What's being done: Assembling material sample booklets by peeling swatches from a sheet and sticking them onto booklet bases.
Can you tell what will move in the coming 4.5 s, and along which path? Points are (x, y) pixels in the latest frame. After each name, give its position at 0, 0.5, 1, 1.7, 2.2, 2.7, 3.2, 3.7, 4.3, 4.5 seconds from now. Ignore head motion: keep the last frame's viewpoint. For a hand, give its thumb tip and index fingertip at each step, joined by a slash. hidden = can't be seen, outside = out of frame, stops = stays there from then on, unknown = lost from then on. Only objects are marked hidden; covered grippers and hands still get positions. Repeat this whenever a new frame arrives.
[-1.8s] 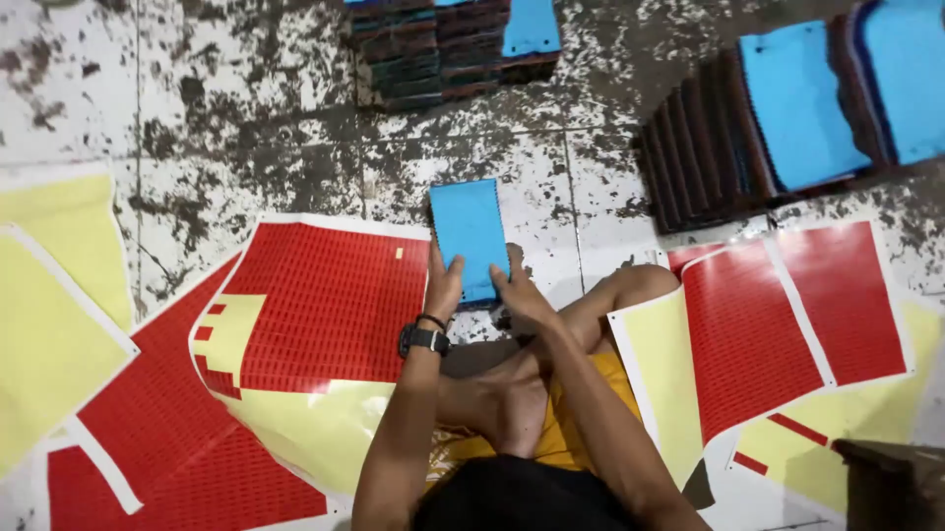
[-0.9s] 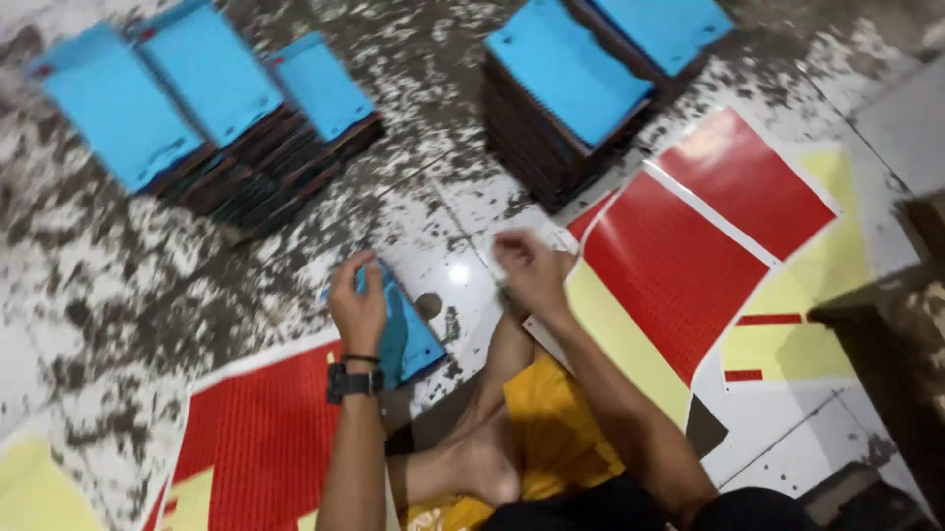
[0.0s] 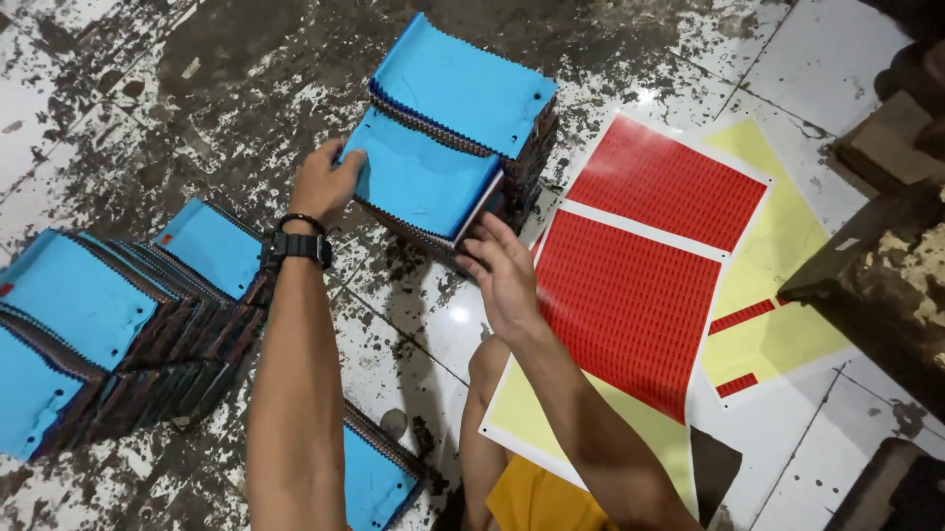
blue fabric swatch booklet: (422, 174) (432, 183) (425, 185) (428, 189) (437, 189) (481, 202) (409, 295) (346, 478) (317, 529) (320, 512)
left hand: (362, 153)/(353, 146) (422, 184)/(421, 167) (373, 183)/(363, 188) (376, 154)/(353, 152) (401, 154)/(389, 146) (462, 173)/(433, 160) (382, 309)/(329, 283) outside/(306, 497) outside outside
right hand: (469, 244)/(480, 210) (471, 228)/(500, 208) (488, 222)/(501, 213) (478, 224)/(488, 215) (481, 214)/(491, 210) (491, 274)/(414, 297) (474, 280)/(438, 272) (358, 379)/(351, 366) (277, 477)/(282, 453) (276, 471)/(286, 445)

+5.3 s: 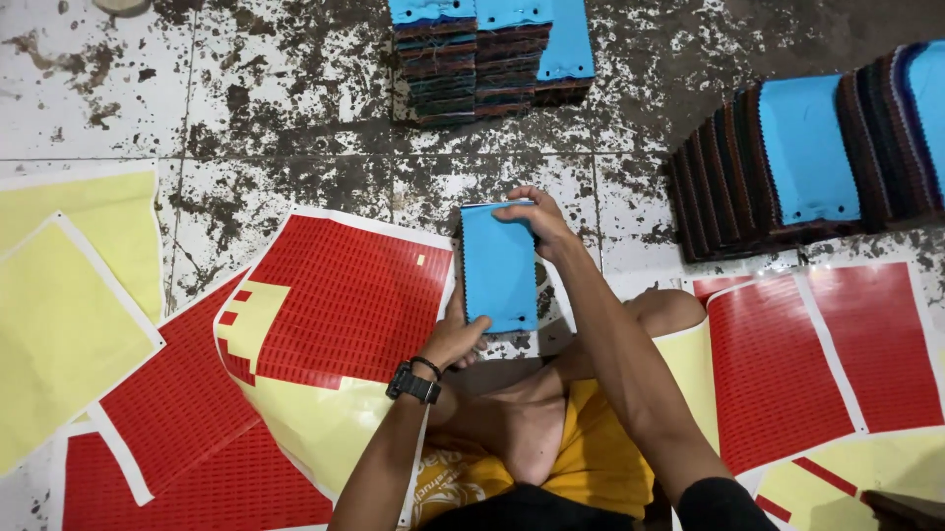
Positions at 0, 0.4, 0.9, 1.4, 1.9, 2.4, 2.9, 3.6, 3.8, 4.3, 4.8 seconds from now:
blue fabric swatch booklet: (808, 150) (808, 150) (808, 150) (808, 150) (808, 150) (817, 136) (770, 196) (547, 263) (518, 266) (513, 255) (508, 258)
left hand: (494, 321)/(460, 285) (490, 317)/(461, 280) (478, 264)/(457, 250) (530, 243)/(532, 216) (777, 197)/(734, 184) (817, 175)/(743, 165) (776, 231)/(747, 202) (539, 317)/(509, 299) (512, 326)/(495, 312) (498, 313)/(475, 305) (454, 290)/(451, 291)
right hand: (493, 215)/(508, 196) (491, 213)/(505, 192) (543, 204)/(532, 192) (676, 220)/(685, 214) (803, 229)/(820, 218) (847, 216)/(825, 216) (813, 158)/(763, 173) (542, 203)/(542, 201) (509, 211)/(511, 211) (503, 199)/(514, 195) (545, 189)/(556, 169)

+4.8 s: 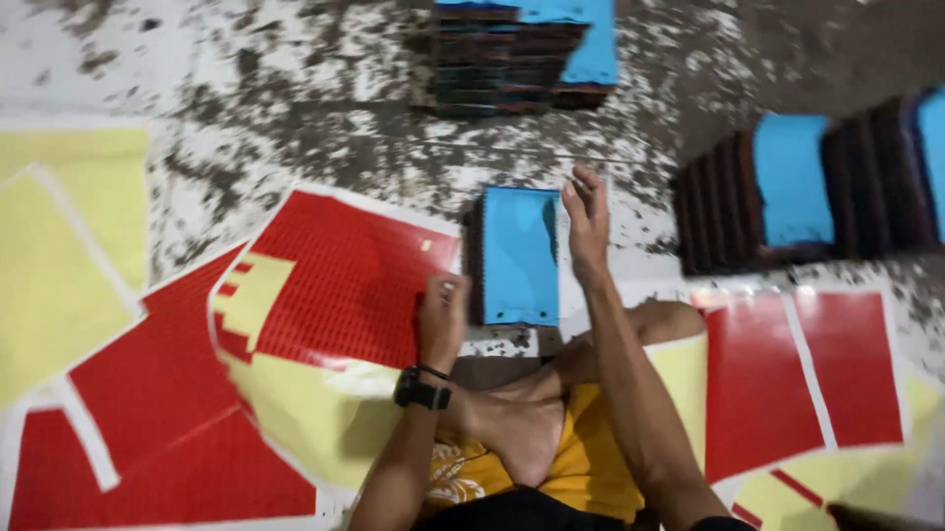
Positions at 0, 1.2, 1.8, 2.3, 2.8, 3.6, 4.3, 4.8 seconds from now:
blue fabric swatch booklet: (793, 180) (784, 180) (756, 206) (659, 269) (536, 252) (529, 245) (523, 253) (515, 253)
left hand: (463, 279)/(458, 281) (742, 236)/(712, 214) (752, 240)/(686, 212) (662, 319)/(625, 263) (519, 314)/(502, 311) (512, 306)/(486, 297) (469, 239)/(467, 221) (472, 213)/(454, 182)
right hand: (565, 186)/(576, 167) (795, 243)/(820, 241) (811, 234)/(738, 229) (692, 207)/(677, 212) (532, 181)/(539, 194) (521, 173)/(526, 184) (549, 179)/(551, 165) (552, 200)/(554, 164)

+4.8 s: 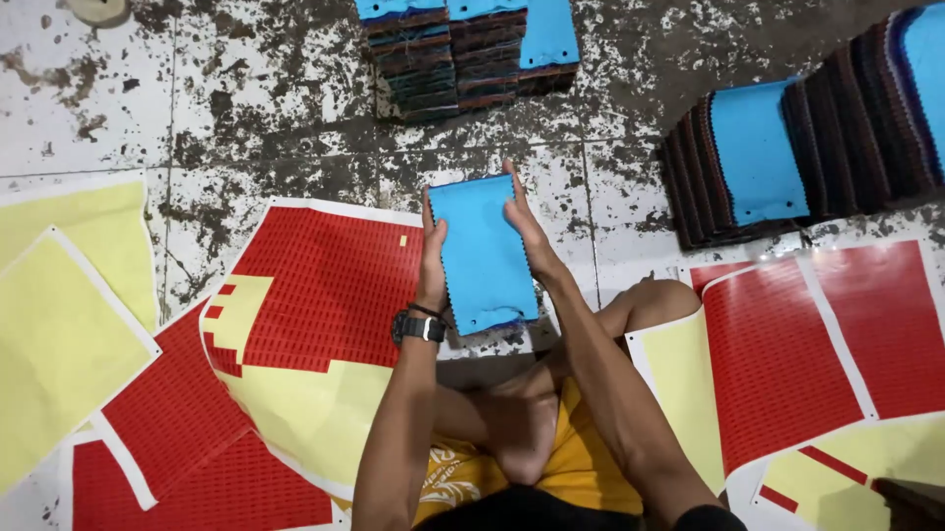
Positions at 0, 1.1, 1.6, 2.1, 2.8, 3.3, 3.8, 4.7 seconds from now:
red and yellow sticker sheet: (746, 361) (746, 361) (746, 361) (737, 374) (670, 343) (666, 327) (652, 322) (661, 327)
left hand: (436, 220)/(419, 191) (443, 226)/(429, 197) (469, 221)/(440, 178) (659, 355)/(651, 319) (613, 275)/(630, 245) (643, 437)/(669, 387) (652, 444)/(664, 438) (676, 431)/(669, 429)
right hand: (506, 197)/(510, 159) (507, 220)/(512, 172) (548, 217)/(553, 183) (714, 399)/(717, 382) (671, 420)/(701, 399) (693, 443)/(703, 438) (667, 440)/(679, 443) (662, 440)/(683, 433)

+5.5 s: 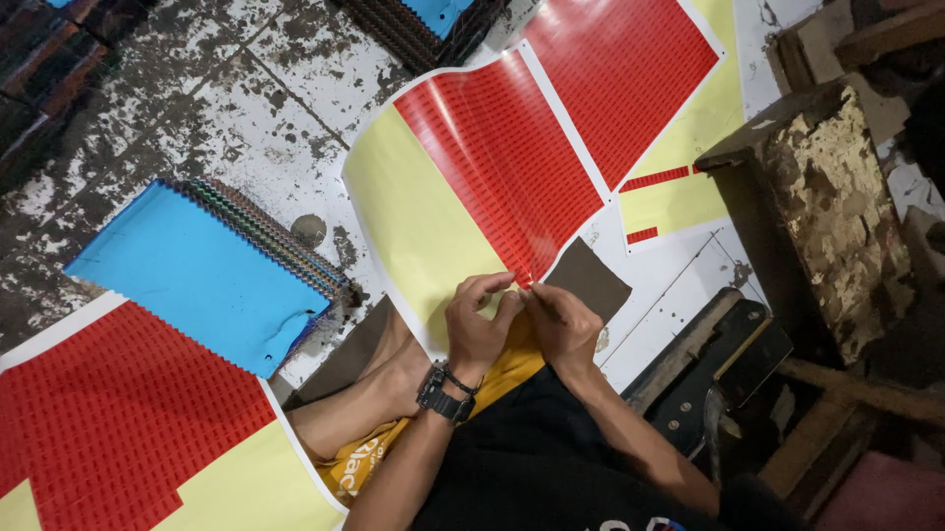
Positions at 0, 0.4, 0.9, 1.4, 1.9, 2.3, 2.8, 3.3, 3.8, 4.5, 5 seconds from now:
small red sticker: hidden hidden hidden hidden hidden hidden (512, 280) (467, 335) (454, 326) (462, 325) (463, 318)
left hand: (517, 293)/(515, 277) (519, 295)/(510, 264) (513, 297)/(493, 256) (501, 285)/(476, 250) (512, 285)/(477, 241) (485, 271)/(446, 238) (468, 262)/(435, 238) (440, 269)/(438, 240) (419, 263)/(426, 237) (434, 260)/(428, 237) (440, 261)/(427, 237)
right hand: (526, 295)/(535, 287) (527, 298)/(539, 277) (522, 294)/(529, 286) (509, 281)/(523, 268) (522, 300)/(518, 282) (506, 269)/(526, 256) (508, 287)/(520, 278) (510, 261)/(527, 246) (490, 294)/(502, 283) (469, 330)/(470, 302) (472, 321)/(472, 312)

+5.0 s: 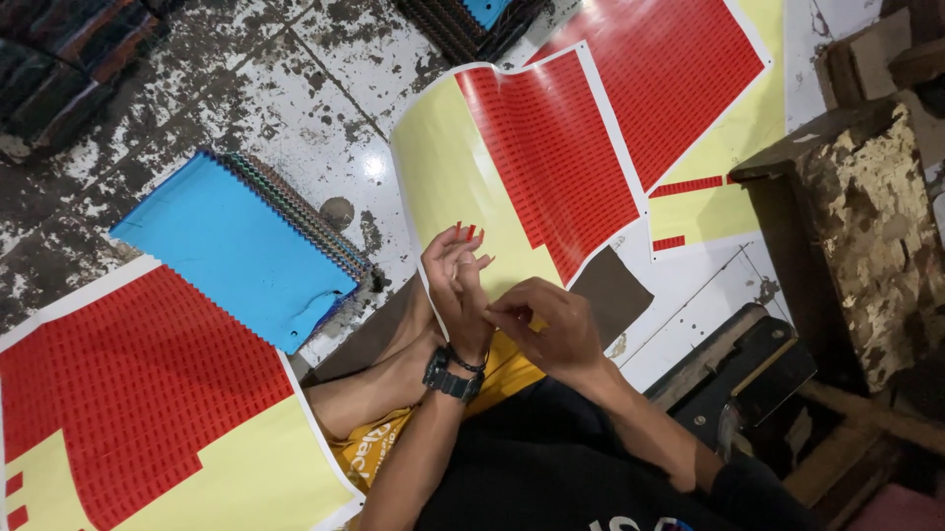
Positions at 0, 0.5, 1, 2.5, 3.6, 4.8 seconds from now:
small red sticker: (486, 313) (487, 319) (495, 372) (228, 269) (144, 218) (136, 231)
left hand: (467, 255)/(455, 229) (442, 256)/(443, 227) (429, 249)/(435, 225) (117, 381)/(178, 331) (102, 270)/(75, 237) (139, 262)/(140, 236)
right hand: (494, 317)/(495, 307) (488, 327)/(505, 294) (490, 366)/(494, 332) (252, 277)/(220, 270) (161, 218)/(167, 218) (182, 201)/(146, 195)

